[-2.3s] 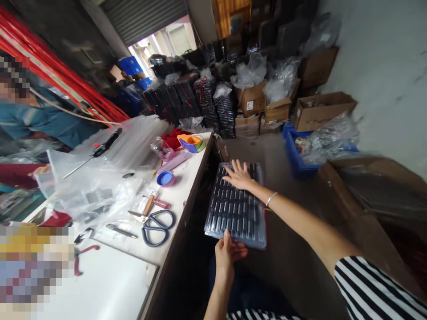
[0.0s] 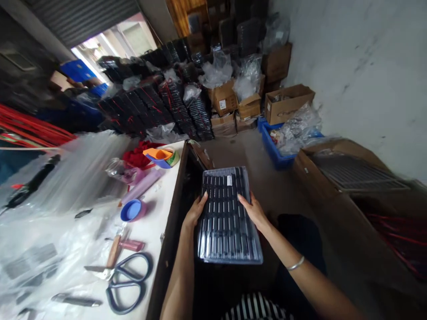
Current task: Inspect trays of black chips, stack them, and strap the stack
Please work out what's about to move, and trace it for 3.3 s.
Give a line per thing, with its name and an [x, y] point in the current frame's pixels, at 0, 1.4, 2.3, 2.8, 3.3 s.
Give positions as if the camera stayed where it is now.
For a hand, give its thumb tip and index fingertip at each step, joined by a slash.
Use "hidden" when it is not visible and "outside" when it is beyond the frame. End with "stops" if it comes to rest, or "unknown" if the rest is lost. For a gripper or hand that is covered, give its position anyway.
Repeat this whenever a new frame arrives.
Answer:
yellow strap: hidden [191, 195] [219, 179] [216, 200] [223, 203]
left hand: [207, 193]/[209, 195] [193, 197]/[195, 195] [223, 180]/[221, 181] [223, 206]/[222, 198] [230, 209]/[226, 210]

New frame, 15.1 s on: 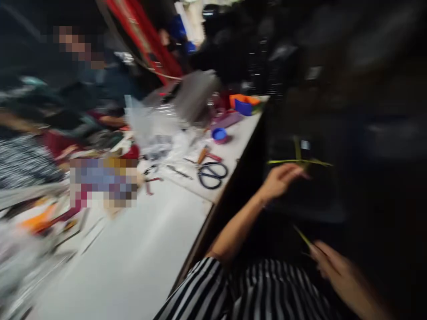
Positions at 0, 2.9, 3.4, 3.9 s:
yellow strap: [300, 164] hidden hidden [302, 178]

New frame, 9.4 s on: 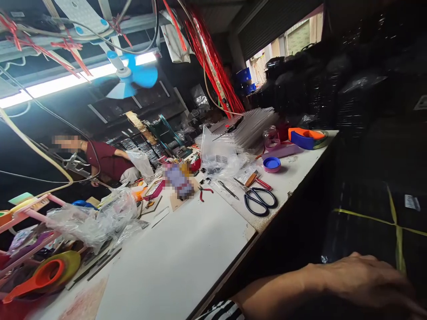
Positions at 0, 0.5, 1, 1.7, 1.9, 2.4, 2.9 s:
yellow strap: hidden hidden [402, 239] [419, 251] [425, 253] [416, 260] [418, 256]

